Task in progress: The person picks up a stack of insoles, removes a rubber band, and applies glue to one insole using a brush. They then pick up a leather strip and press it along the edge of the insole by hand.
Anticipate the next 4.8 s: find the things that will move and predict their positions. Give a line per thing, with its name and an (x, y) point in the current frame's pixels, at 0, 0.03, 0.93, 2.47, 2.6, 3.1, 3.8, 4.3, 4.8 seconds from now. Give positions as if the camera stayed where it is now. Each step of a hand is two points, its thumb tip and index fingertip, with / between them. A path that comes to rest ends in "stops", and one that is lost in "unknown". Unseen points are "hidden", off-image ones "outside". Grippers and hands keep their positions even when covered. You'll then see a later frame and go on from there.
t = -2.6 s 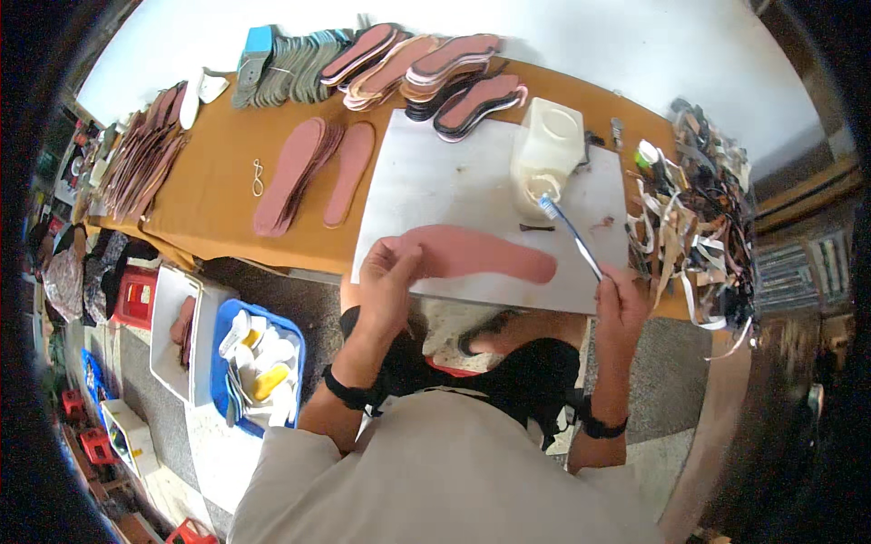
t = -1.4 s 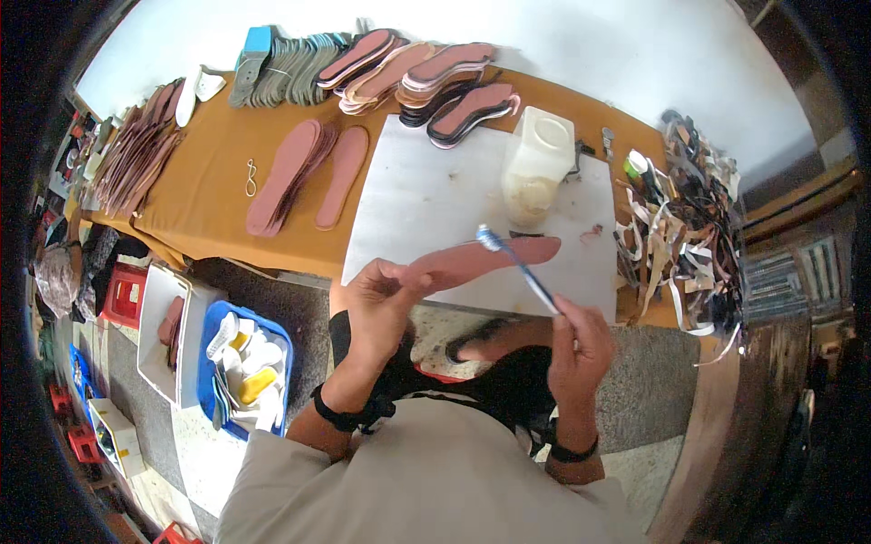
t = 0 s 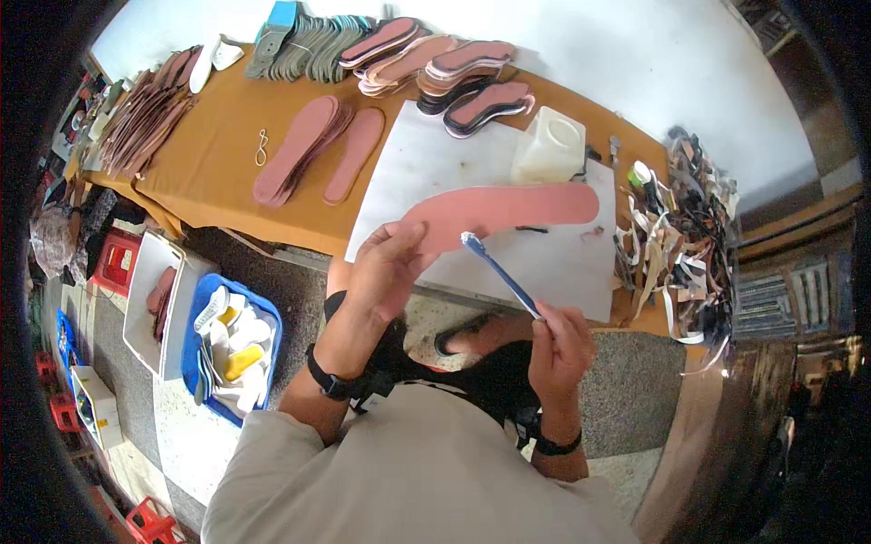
pink insole: (493, 211) (495, 210) (485, 220) (487, 244) (482, 239) (404, 177) (419, 187) (467, 236) (458, 261)
blue and white toothbrush: (505, 277) (508, 277) (587, 271) (535, 263) (534, 264) (552, 263) (548, 268) (506, 260) (540, 254)
left hand: (414, 224)/(412, 226) (416, 224)/(414, 225) (405, 234)/(402, 232) (445, 249)/(431, 245) (439, 245)/(425, 240) (394, 157)/(391, 150) (411, 196)/(402, 147) (448, 245)/(432, 177) (444, 262)/(438, 197)
right hand: (543, 319)/(542, 302) (545, 318)/(545, 302) (598, 319)/(602, 303) (561, 315)/(561, 297) (562, 315)/(563, 298) (573, 313)/(575, 298) (567, 312)/(567, 296) (545, 308)/(546, 289) (563, 302)/(565, 283)

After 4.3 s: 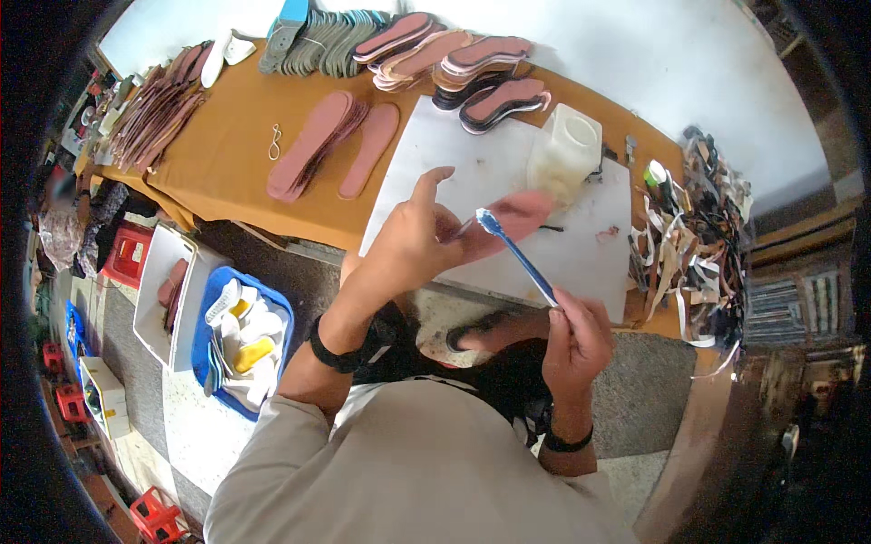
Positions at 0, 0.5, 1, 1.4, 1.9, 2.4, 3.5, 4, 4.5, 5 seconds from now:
pink insole: (483, 234) (473, 259) (469, 260) (442, 258) (435, 261) (447, 257) (455, 259) (460, 284) (472, 280) (467, 274)
blue and white toothbrush: (521, 260) (555, 254) (581, 248) (590, 223) (581, 212) (588, 225) (533, 289) (565, 258) (544, 254) (553, 249)
left hand: (464, 243)/(449, 174) (459, 260)/(453, 194) (458, 267)/(440, 205) (427, 267)/(407, 212) (414, 274)/(398, 220) (437, 265)/(410, 212) (441, 257)/(438, 221) (445, 289)/(447, 239) (451, 289)/(438, 222) (450, 286)/(430, 223)
right hand: (559, 309)/(561, 289) (578, 303)/(580, 284) (602, 295)/(604, 279) (609, 246)/(612, 235) (595, 231)/(600, 223) (608, 249)/(610, 240) (575, 321)/(578, 307) (600, 299)/(599, 284) (584, 298)/(586, 281) (593, 296)/(592, 281)

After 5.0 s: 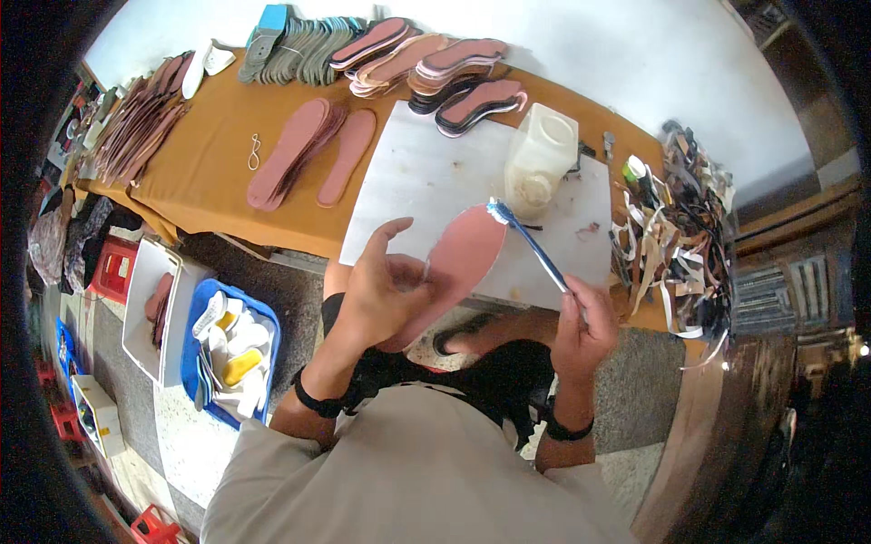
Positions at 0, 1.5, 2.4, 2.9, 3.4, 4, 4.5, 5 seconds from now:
pink insole: (446, 276) (472, 171) (465, 191) (415, 196) (400, 240) (411, 244) (429, 252) (452, 262)
blue and white toothbrush: (532, 248) (571, 277) (578, 273) (566, 219) (556, 208) (566, 220) (580, 219) (497, 265)
left hand: (430, 289)/(408, 227) (465, 173)/(465, 124) (455, 191)/(462, 148) (397, 218)/(379, 156) (387, 260)/(350, 202) (394, 262)/(363, 207) (418, 266)/(386, 212) (435, 273)/(422, 224)
right hand: (574, 293)/(573, 278) (590, 322)/(593, 313) (596, 317)/(599, 307) (590, 250)/(591, 240) (571, 226)/(573, 219) (586, 247)/(587, 244) (599, 258)/(598, 250) (544, 299)/(545, 281)

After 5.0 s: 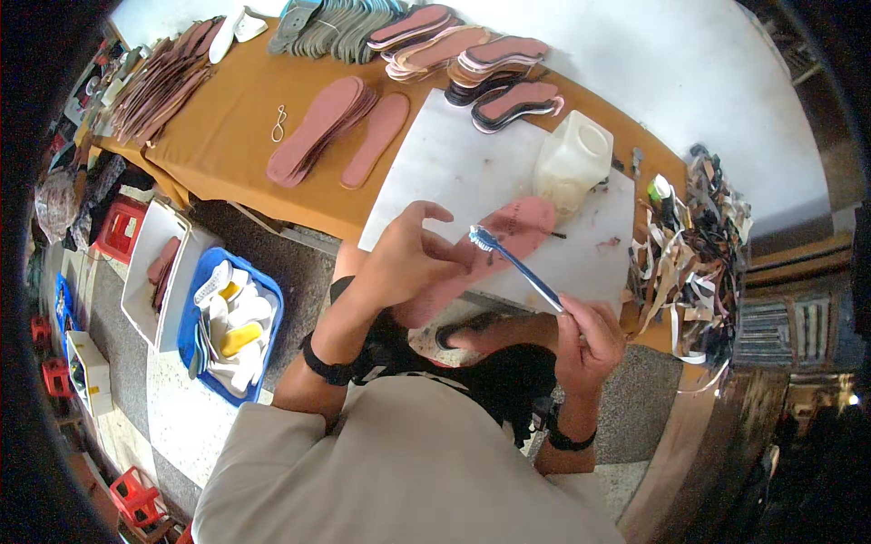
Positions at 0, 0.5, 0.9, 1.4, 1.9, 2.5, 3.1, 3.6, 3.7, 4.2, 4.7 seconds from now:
pink insole: (474, 261) (470, 271) (473, 271) (467, 249) (473, 271) (485, 284) (477, 263) (480, 229) (479, 230) (490, 252) (492, 161)
blue and white toothbrush: (521, 269) (547, 263) (575, 254) (551, 282) (578, 275) (602, 261) (583, 257) (521, 314) (513, 313) (571, 268) (614, 280)
left hand: (455, 270)/(447, 219) (454, 279)/(443, 231) (447, 282)/(437, 236) (450, 255)/(448, 223) (456, 284)/(464, 246) (460, 298)/(464, 244) (458, 270)/(452, 226) (472, 228)/(470, 204) (471, 228)/(473, 207) (479, 253)/(483, 226) (474, 174)/(461, 126)
right hand: (564, 309)/(567, 292) (582, 307)/(583, 292) (603, 303)/(604, 288) (587, 327)/(589, 313) (602, 319)/(604, 306) (622, 312)/(623, 299) (608, 308)/(609, 296) (562, 337)/(566, 328) (554, 338)/(560, 329) (593, 312)/(597, 300) (623, 334)/(630, 321)

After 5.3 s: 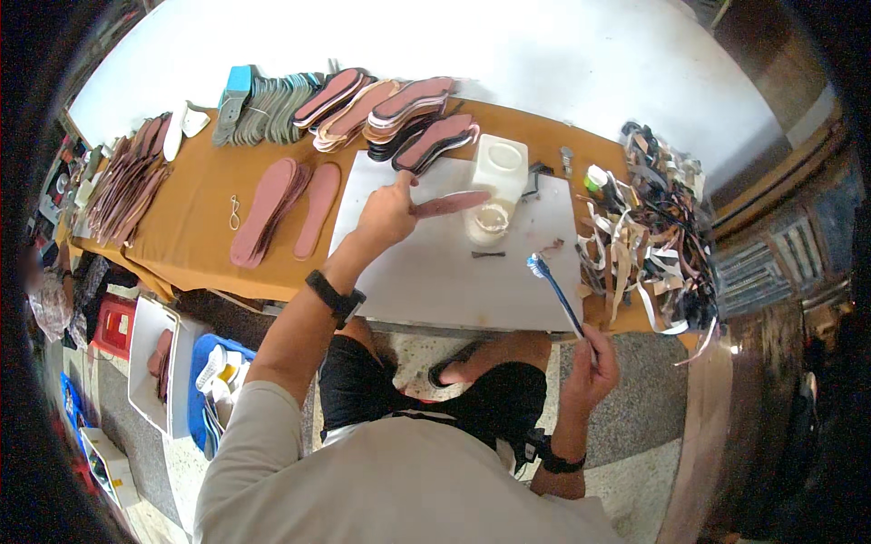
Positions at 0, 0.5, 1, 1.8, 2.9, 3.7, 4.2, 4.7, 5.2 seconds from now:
pink insole: (433, 207) (400, 194) (409, 189) (444, 171) (479, 154) (430, 264) (412, 306) (398, 299) (392, 302)
blue and white toothbrush: (559, 296) (555, 295) (553, 298) (557, 303) (562, 311) (531, 293) (468, 278) (492, 287) (469, 337)
left hand: (408, 209)/(410, 184) (382, 190)/(376, 156) (386, 170)/(391, 140) (421, 146)/(429, 122) (482, 151)/(457, 115) (423, 282)/(411, 220) (412, 320)/(392, 267) (396, 311)/(389, 264) (394, 300)/(404, 271)
right hand: (581, 341)/(583, 330) (575, 338)/(577, 327) (577, 340)/(579, 328) (579, 346)/(582, 335) (581, 351)/(583, 340) (571, 340)/(575, 325) (509, 310)/(507, 295) (529, 320)/(528, 306) (512, 350)/(513, 338)

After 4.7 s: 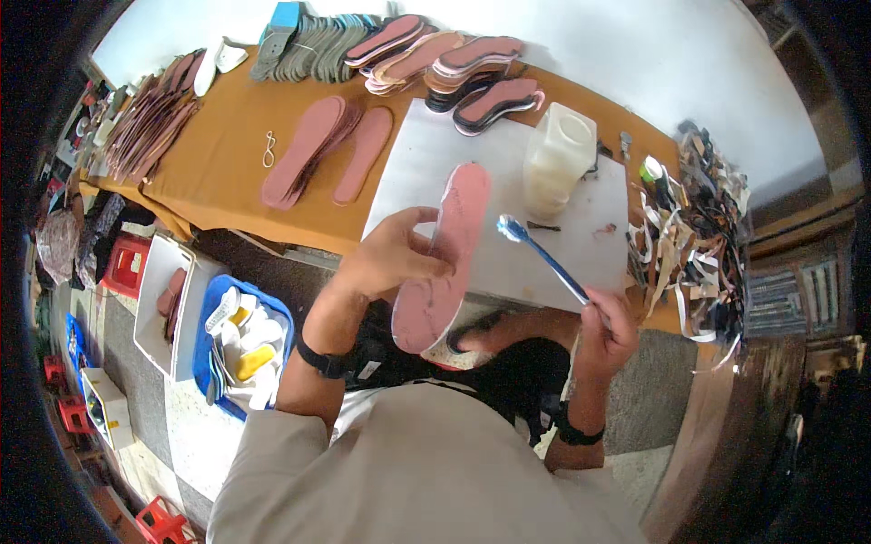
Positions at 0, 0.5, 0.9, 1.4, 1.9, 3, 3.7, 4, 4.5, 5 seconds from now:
pink insole: (446, 258) (444, 263) (456, 274) (460, 304) (464, 288) (433, 216) (434, 202) (430, 202) (425, 189) (427, 183)
blue and white toothbrush: (548, 261) (515, 310) (531, 277) (551, 243) (544, 238) (577, 211) stops
left hand: (445, 272)/(439, 220) (450, 260)/(459, 230) (456, 282)/(475, 242) (457, 322)/(479, 257) (458, 308)/(459, 242) (433, 213)/(434, 193) (431, 197)/(428, 183) (425, 196)/(425, 180) (422, 185)/(421, 173) (423, 176)/(421, 170)
right hand: (584, 302)/(587, 287) (562, 330)/(565, 318) (570, 307)/(572, 296) (586, 283)/(586, 271) (586, 282)/(586, 269) (593, 228)/(595, 219) (591, 236)/(596, 226) (643, 295)/(648, 292) (633, 306)/(645, 307) (624, 308)/(624, 305)

